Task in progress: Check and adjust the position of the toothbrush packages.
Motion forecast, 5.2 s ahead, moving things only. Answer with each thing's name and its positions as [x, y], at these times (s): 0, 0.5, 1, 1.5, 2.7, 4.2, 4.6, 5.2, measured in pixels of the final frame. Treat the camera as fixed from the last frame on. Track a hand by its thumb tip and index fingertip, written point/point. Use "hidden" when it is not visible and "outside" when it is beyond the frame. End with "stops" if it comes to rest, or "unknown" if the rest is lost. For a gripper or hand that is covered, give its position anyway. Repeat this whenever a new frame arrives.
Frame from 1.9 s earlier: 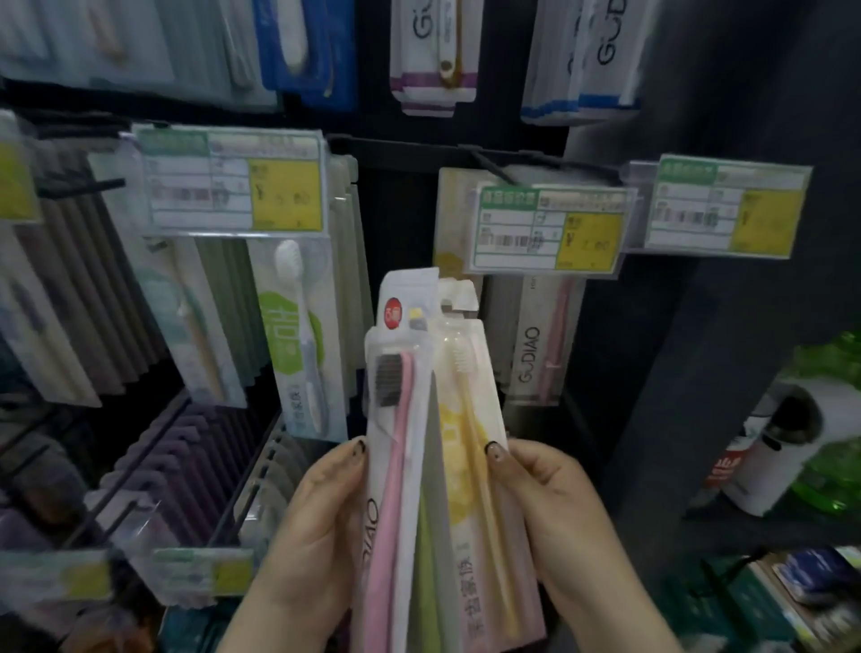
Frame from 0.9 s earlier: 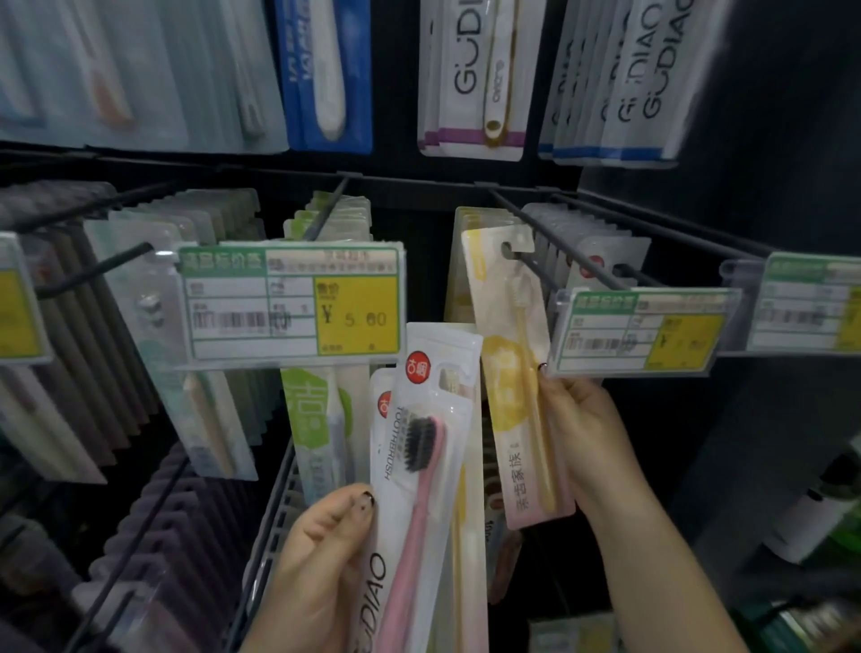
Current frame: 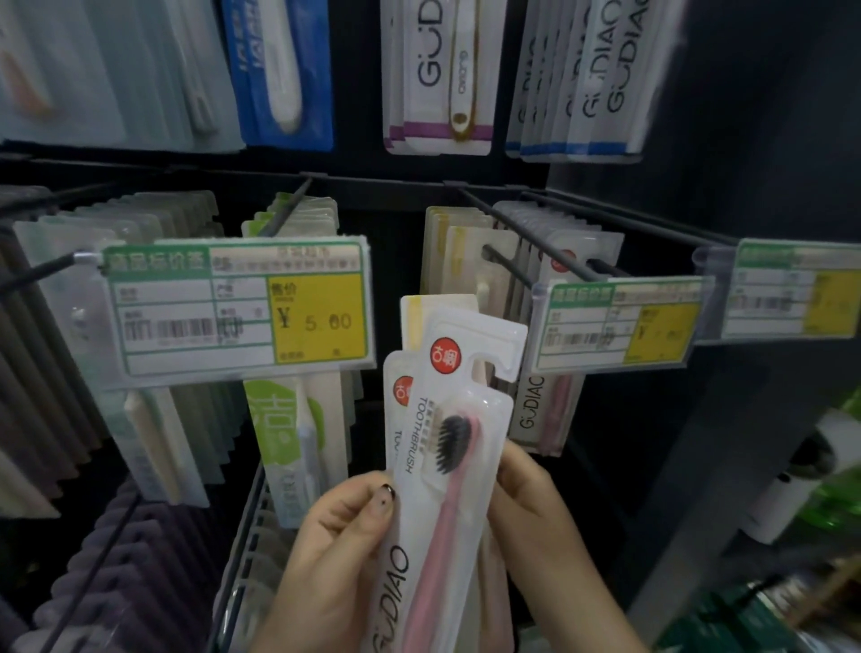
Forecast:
yellow toothbrush pack: [482, 525] [495, 407] [496, 369] [492, 361] [458, 343] stops
green GuDiao toothbrush pack: [401, 464] [377, 440] [377, 435] [378, 436] [520, 410] [588, 367] [592, 275] [582, 261]
pink GuDiao toothbrush pack: [441, 498] [424, 489] [431, 481] [428, 478] [608, 510] [619, 505] [595, 486] [592, 416]
left hand: [410, 517]/[429, 492] [392, 529]/[408, 486] [392, 492]/[407, 483] [399, 498]/[414, 478] [512, 405]/[543, 398] [595, 350]/[581, 375] [547, 360]/[571, 415] [551, 396]/[598, 368]
right hand: [456, 459]/[437, 451] [489, 381]/[471, 364] [493, 374]/[480, 372] [489, 390]/[476, 398] [605, 491]/[599, 450] [622, 472]/[620, 429] [598, 445]/[579, 424] [607, 382]/[588, 364]

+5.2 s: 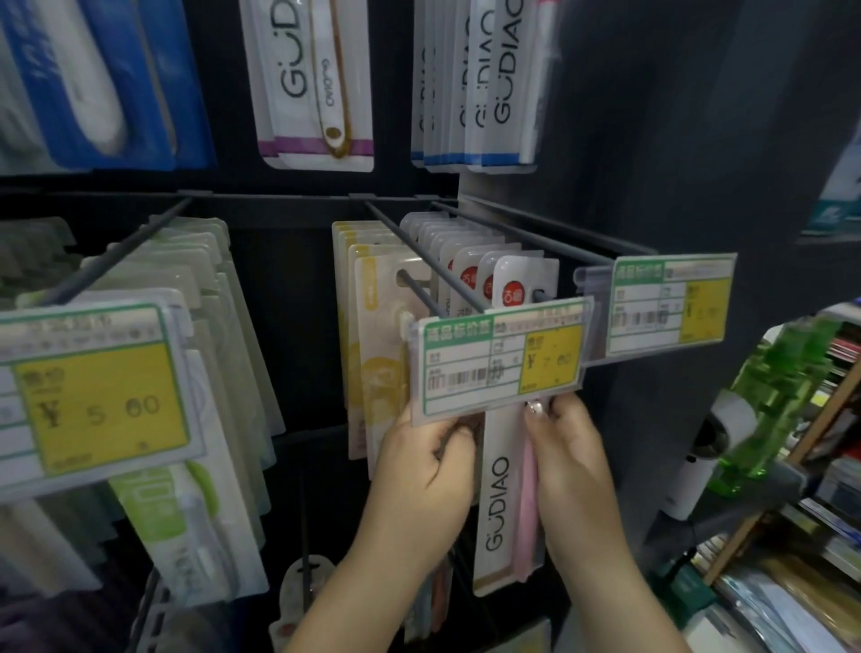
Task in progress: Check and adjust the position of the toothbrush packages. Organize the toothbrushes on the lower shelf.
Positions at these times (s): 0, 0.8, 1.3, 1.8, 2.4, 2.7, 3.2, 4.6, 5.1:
pink GuDiao toothbrush pack: [514, 431] [500, 395] [503, 391] hidden hidden hidden hidden hidden hidden
left hand: [469, 418]/[513, 384] [458, 464]/[472, 455] [410, 546]/[420, 522] outside unknown
right hand: [522, 398]/[502, 381] [502, 454]/[508, 436] [499, 517]/[530, 458] [250, 619]/[253, 522] outside outside outside unknown

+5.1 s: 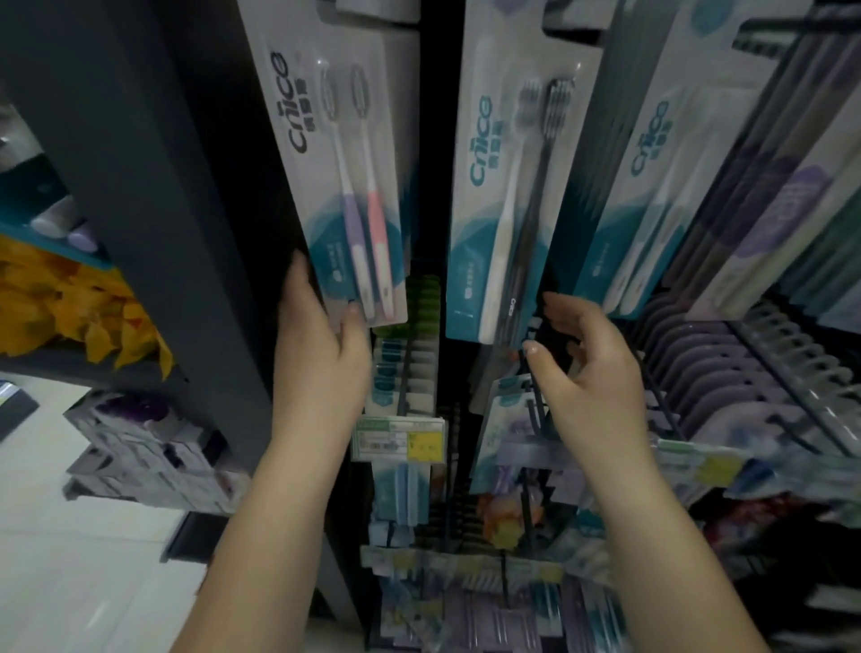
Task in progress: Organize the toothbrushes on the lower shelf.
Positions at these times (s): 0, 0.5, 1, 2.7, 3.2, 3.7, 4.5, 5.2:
white and teal pack of purple toothbrushes: [504, 434] [504, 434] [504, 434] [507, 433] [514, 437] [518, 452] [536, 501] [516, 492]
left hand: [349, 294]/[303, 238] [363, 354]/[323, 274] [324, 441]/[312, 382] [393, 481]/[380, 441] [383, 487]/[371, 451] [377, 500]/[378, 483] [480, 497]/[489, 478] [498, 490]/[509, 472]
right hand: [526, 334]/[538, 287] [527, 371]/[549, 305] [549, 457]/[548, 430] [479, 424]/[508, 422] [500, 422]/[526, 404] [540, 429]/[527, 434] [525, 493]/[540, 473] [494, 482]/[513, 465]

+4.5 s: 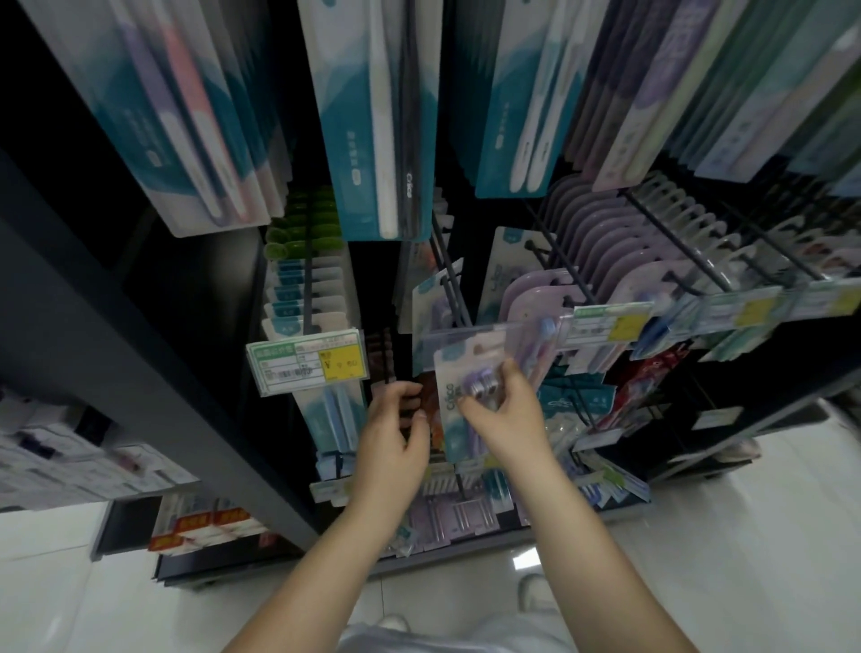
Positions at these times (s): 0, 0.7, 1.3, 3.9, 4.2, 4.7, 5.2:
white and teal pack of purple toothbrushes: [471, 397] [451, 395] [450, 410] [448, 391] [448, 381] [429, 329] [449, 320]
rounded lilac toothbrush pack: [538, 337] [538, 337] [536, 338] [537, 344] [537, 339] [547, 357] [592, 398]
left hand: [418, 408]/[423, 388] [435, 397]/[443, 378] [438, 408]/[443, 396] [429, 403]/[449, 393] [430, 385]/[438, 384] [422, 359]/[402, 335] [533, 420]/[541, 403]
right hand: [461, 393]/[472, 370] [429, 391]/[445, 370] [549, 361]/[565, 341] [566, 368]/[578, 359] [564, 359]/[566, 349] [560, 368]/[560, 348] [595, 405]/[586, 388]

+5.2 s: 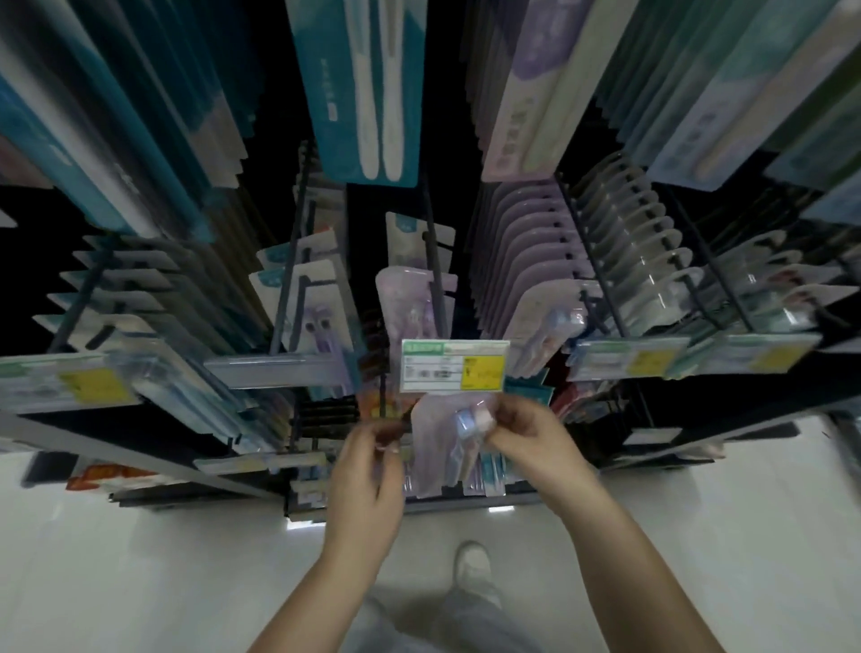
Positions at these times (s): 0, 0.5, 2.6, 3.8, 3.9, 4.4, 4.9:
rounded lilac toothbrush pack: [451, 434] [548, 397] [544, 343] [561, 309] stops
rounded lilac toothbrush pack: [414, 312] [414, 312] [396, 346] [509, 371] [520, 370] [570, 373] [571, 396]
left hand: [394, 443]/[406, 426] [525, 383]/[522, 401] [443, 377]/[433, 395] [550, 412]/[474, 367] [563, 412]/[486, 355] [604, 416]/[518, 345] [595, 390]/[530, 339]
right hand: [479, 429]/[463, 414] [553, 410]/[547, 392] [565, 379]/[567, 382] [577, 367]/[588, 353] [572, 379]/[584, 365] [605, 366]/[587, 362] [599, 345]/[589, 352]

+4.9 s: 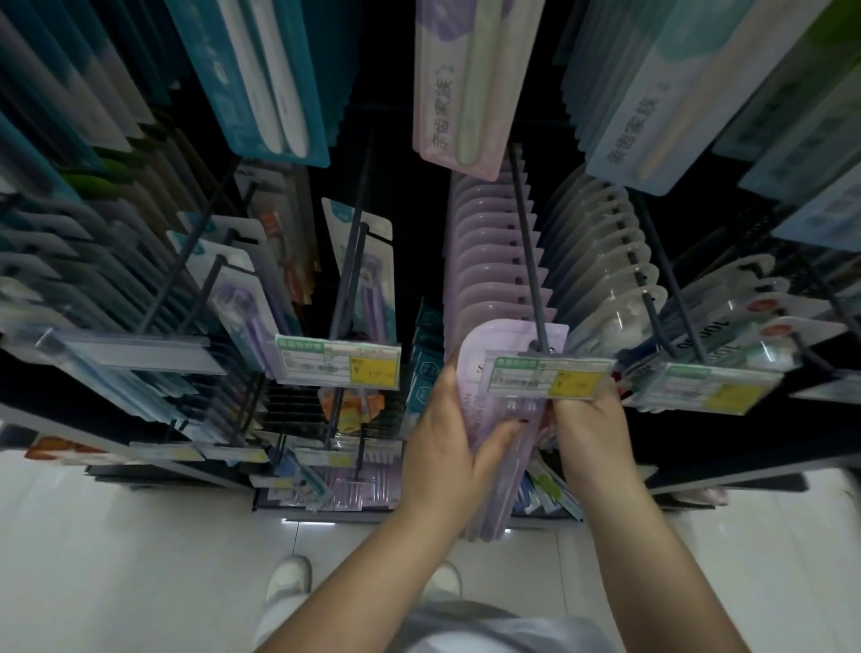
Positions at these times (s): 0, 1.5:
white and teal pack of purple toothbrushes: [235, 307] [215, 302]
rounded lilac toothbrush pack: [504, 417] [464, 377]
left hand: [523, 413]/[469, 350] [302, 363]/[276, 347]
right hand: [535, 364]/[518, 370] [473, 437]/[471, 445]

